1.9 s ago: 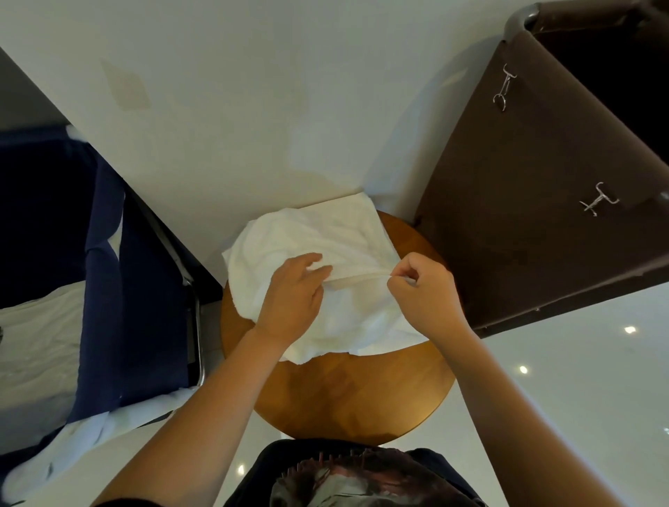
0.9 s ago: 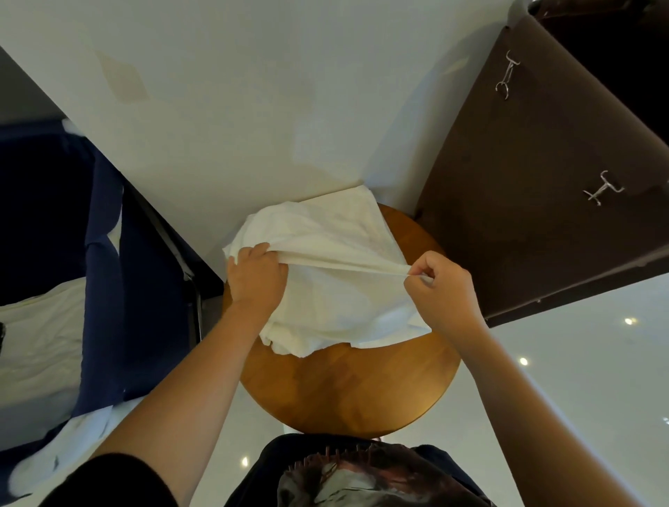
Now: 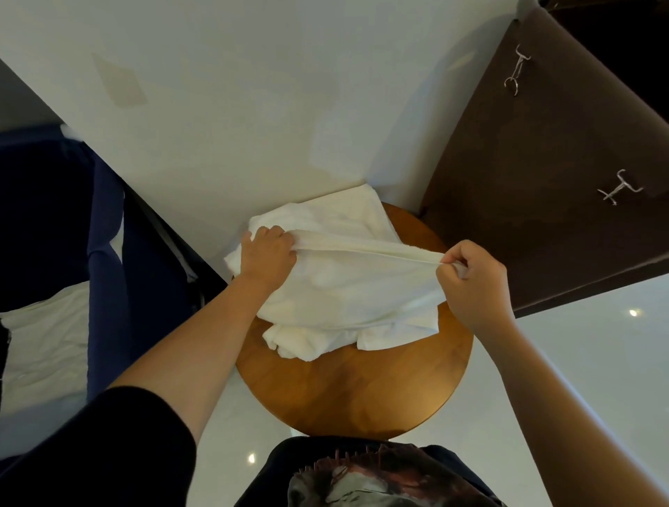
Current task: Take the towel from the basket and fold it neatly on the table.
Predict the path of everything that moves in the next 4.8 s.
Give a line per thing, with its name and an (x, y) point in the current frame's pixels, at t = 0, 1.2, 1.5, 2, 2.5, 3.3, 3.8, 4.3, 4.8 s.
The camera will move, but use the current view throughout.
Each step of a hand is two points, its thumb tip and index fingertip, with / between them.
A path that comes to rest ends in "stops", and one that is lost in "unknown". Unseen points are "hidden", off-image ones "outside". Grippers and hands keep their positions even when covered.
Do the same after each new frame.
white towel: (340, 287) (331, 262) (331, 164) outside outside (315, 266) (319, 279) (328, 265) (338, 316)
left hand: (290, 240)/(288, 237) (237, 172)/(235, 185) outside unknown
right hand: (445, 262)/(440, 267) (442, 185)/(427, 183) outside unknown

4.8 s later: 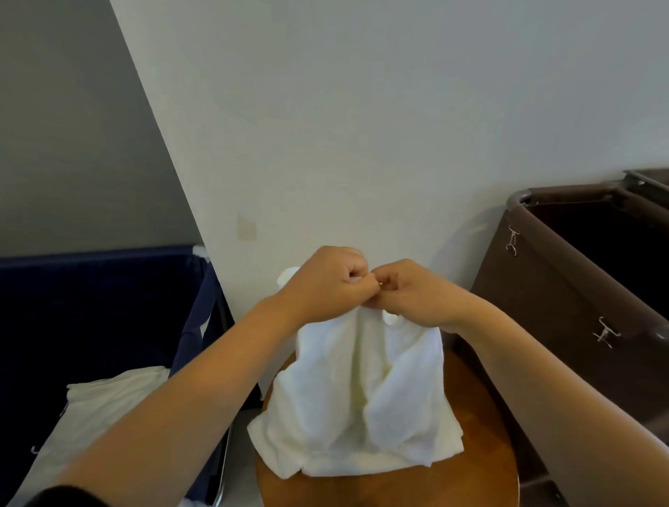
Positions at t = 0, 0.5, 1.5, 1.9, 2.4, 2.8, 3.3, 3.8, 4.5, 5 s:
white towel: (361, 382) (367, 353) (369, 227) (371, 338) (370, 401) (365, 397) (364, 393) (369, 401) (365, 402) (364, 398)
left hand: (375, 276)/(345, 285) (306, 267)/(287, 287) (276, 69)/(280, 60) (347, 267)/(343, 269) (345, 381)/(349, 384) (338, 389)/(337, 386) (343, 376)/(335, 376) (306, 403)/(305, 391) (284, 415)/(287, 413) (277, 411)/(280, 414)
right hand: (360, 298)/(372, 308) (420, 238)/(441, 254) (446, 35)/(473, 62) (395, 250)/(403, 232) (355, 381)/(354, 369) (343, 386)/(341, 380) (335, 376)/(329, 377) (353, 370)/(353, 381) (383, 329)/(388, 327) (403, 329)/(403, 324)

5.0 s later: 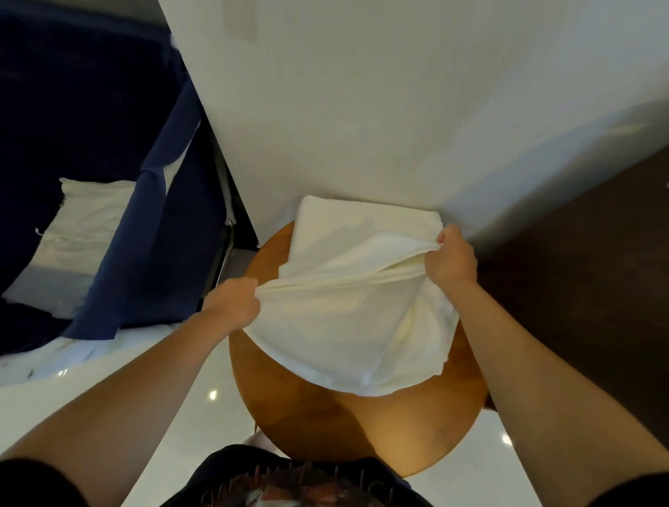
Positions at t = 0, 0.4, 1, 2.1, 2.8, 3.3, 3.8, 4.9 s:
white towel: (355, 314) (400, 209) outside outside outside (614, 22) outside (366, 300)
left hand: (251, 295)/(255, 300) outside unknown
right hand: (435, 249)/(438, 242) outside unknown

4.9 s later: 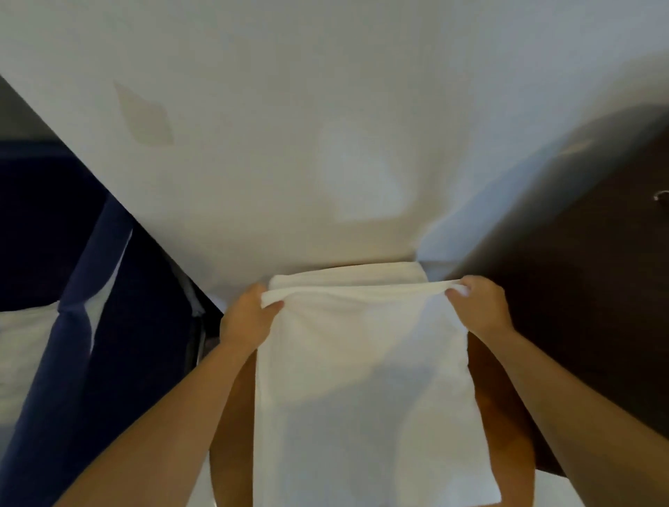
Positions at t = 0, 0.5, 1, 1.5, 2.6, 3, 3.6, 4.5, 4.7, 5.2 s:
white towel: (368, 392) (360, 379) (365, 381) (358, 390) (385, 362) (359, 351) (360, 349) (350, 374) stops
left hand: (279, 296)/(267, 300) (294, 302)/(260, 298) (312, 331)/(317, 315) (313, 319)/(272, 304) (332, 275)/(325, 257) (318, 294)/(294, 263) (353, 319)/(337, 289) (338, 381)/(336, 340) (297, 378)/(289, 329) outside
right hand: (449, 288)/(454, 298) (409, 300)/(431, 273) (408, 299)/(430, 287) (382, 332)/(394, 309) (421, 271)/(432, 263) (390, 299)/(417, 270) (422, 328)/(439, 323) (409, 376)/(423, 343) (365, 370)/(374, 347) outside

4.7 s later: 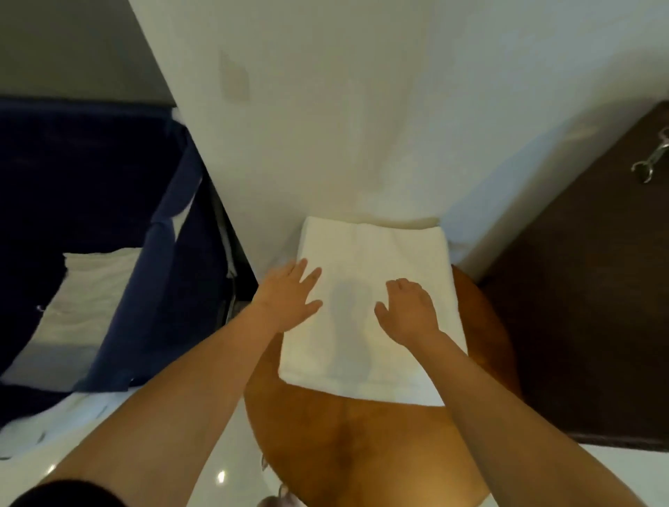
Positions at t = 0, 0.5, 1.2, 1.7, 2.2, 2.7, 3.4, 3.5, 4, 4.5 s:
white towel: (104, 298) (104, 298) (104, 298) (104, 298) (111, 297) outside outside outside (13, 216) (111, 86)
left hand: (322, 296)/(318, 260) (25, 281)/(11, 253) (71, 315)/(69, 301) (150, 311)/(133, 303) (129, 300)/(128, 297) (23, 221)/(30, 218) outside outside (53, 234)/(116, 97) outside
right hand: (378, 295)/(387, 282) (54, 252)/(67, 225) (85, 290)/(95, 275) (138, 305)/(146, 290) (124, 304)/(135, 280) (33, 225)/(51, 221) outside outside outside (245, 113)/outside

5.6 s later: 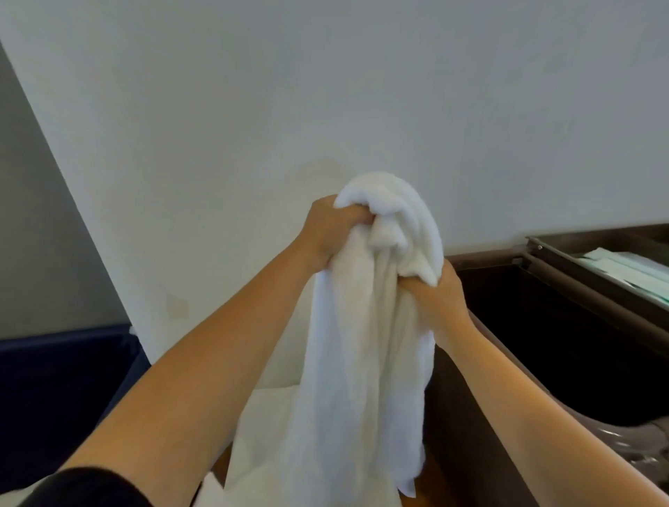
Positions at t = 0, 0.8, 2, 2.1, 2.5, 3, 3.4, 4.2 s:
white towel: (368, 340) (333, 489) (313, 486) (307, 481) (285, 433) (260, 403) (288, 392) (292, 394)
left hand: (377, 209)/(374, 207) (292, 477)/(293, 461) (280, 427)/(261, 439) (280, 410)/(251, 424) (279, 333)/(256, 347) (269, 259)/(292, 285) (241, 288)/(227, 300) (245, 312)/(227, 329)
right hand: (397, 267)/(402, 264) outside (281, 417)/(286, 430) (280, 393)/(286, 406) (320, 294)/(323, 316) (259, 273)/(255, 288) (325, 266)/(327, 278) (354, 246)/(356, 261)

